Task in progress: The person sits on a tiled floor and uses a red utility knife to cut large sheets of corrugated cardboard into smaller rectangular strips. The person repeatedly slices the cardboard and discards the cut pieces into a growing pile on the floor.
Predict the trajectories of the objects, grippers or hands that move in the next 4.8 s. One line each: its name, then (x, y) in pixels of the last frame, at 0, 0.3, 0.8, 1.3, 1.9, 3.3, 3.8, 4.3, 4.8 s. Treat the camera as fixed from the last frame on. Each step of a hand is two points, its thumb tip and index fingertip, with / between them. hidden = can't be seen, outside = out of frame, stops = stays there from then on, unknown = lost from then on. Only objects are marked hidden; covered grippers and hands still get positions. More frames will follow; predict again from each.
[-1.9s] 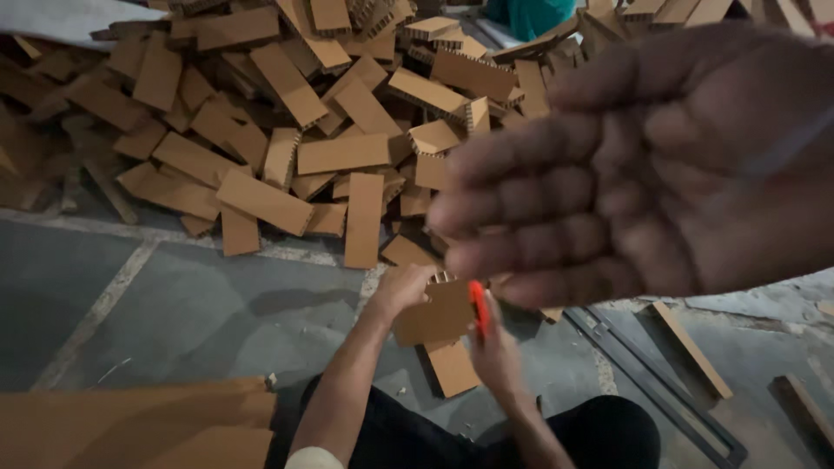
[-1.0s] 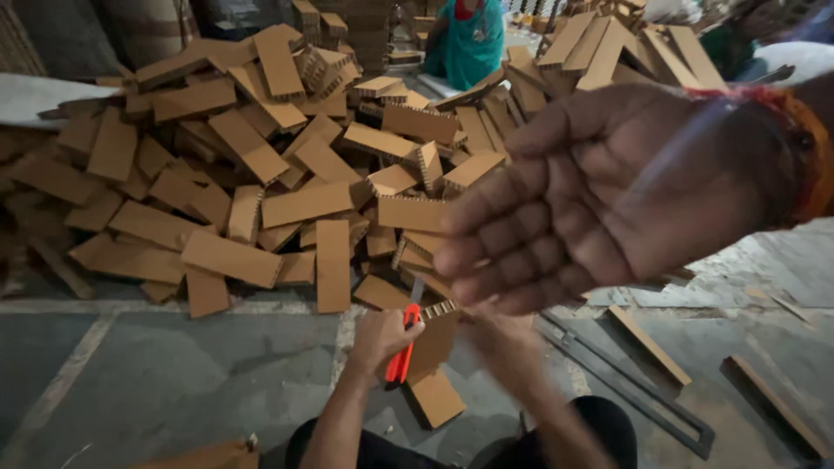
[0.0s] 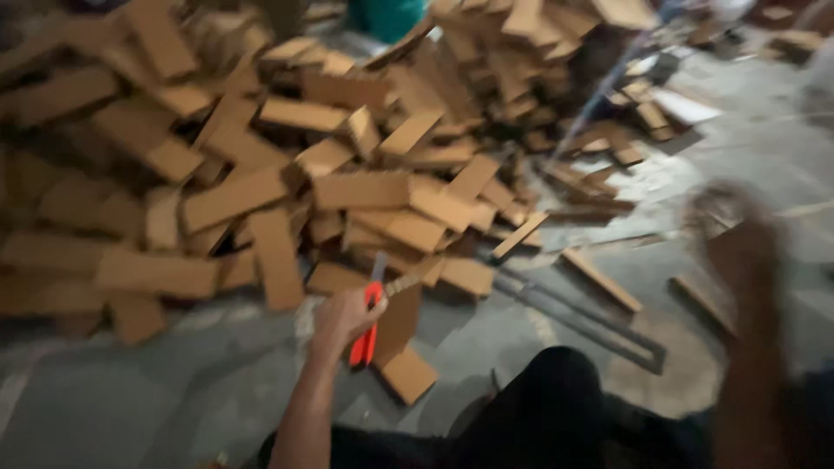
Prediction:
red utility knife: (367, 320) (364, 325) (418, 324) (402, 328) (395, 318) (418, 387) (421, 403) (424, 421) (428, 440)
honeycomb cardboard piece: (397, 317) (396, 320) (379, 330) (383, 327) (383, 324) (350, 350) (401, 257) (363, 311) (328, 362)
left hand: (384, 301)/(367, 304) (381, 307)/(365, 307) (369, 319)/(358, 303) (372, 324)/(364, 300) (372, 319)/(359, 301) (318, 355)/(305, 319) (358, 281)/(345, 275) (377, 290)/(362, 289) (329, 369)/(314, 371)
right hand: (723, 80)/(771, 34) (382, 365)/(387, 337) (425, 354)/(419, 332) (410, 352)/(410, 322) (413, 357)/(403, 320) (432, 409)/(435, 409) (401, 309)/(428, 282) (413, 338)/(425, 307) (384, 220)/(391, 181)

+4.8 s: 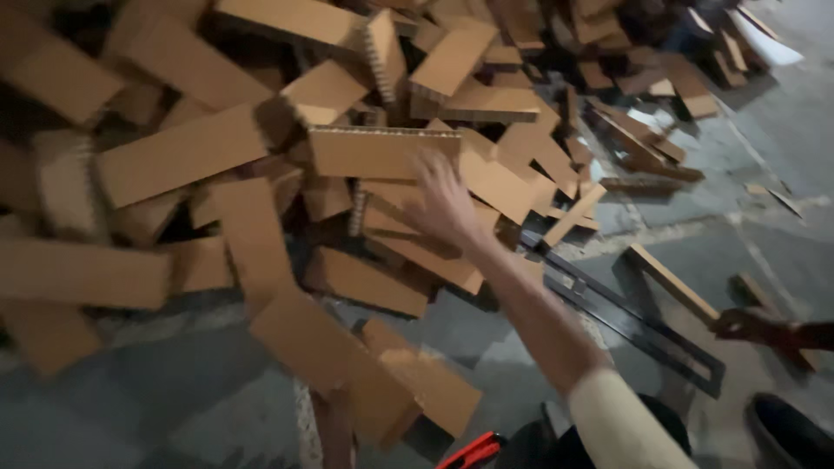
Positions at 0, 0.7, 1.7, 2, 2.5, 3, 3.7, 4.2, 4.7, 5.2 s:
red utility knife: (472, 452) (472, 452) (472, 452) (472, 452) (472, 452) (472, 452) (472, 452) (423, 461) (413, 438) (422, 441)
honeycomb cardboard piece: (332, 365) (339, 352) (354, 357) (372, 355) (127, 49) hidden hidden hidden hidden hidden
short cardboard strip: (380, 154) (441, 152) (405, 303) (429, 300) outside hidden hidden hidden hidden hidden
left hand: (337, 379)/(316, 372) (343, 368)/(336, 360) (342, 362)/(333, 347) (358, 360)/(361, 341) (9, 168)/(0, 149) (335, 421)/(307, 397) outside outside outside outside
right hand: (400, 201)/(410, 148) (471, 187)/(495, 157) (407, 320)/(413, 285) (433, 337)/(426, 329) (406, 206)/(417, 181) (414, 392)/(415, 346) (435, 459)/(423, 425) (443, 453)/(437, 435) (442, 428)/(431, 419) (441, 432)/(435, 421)

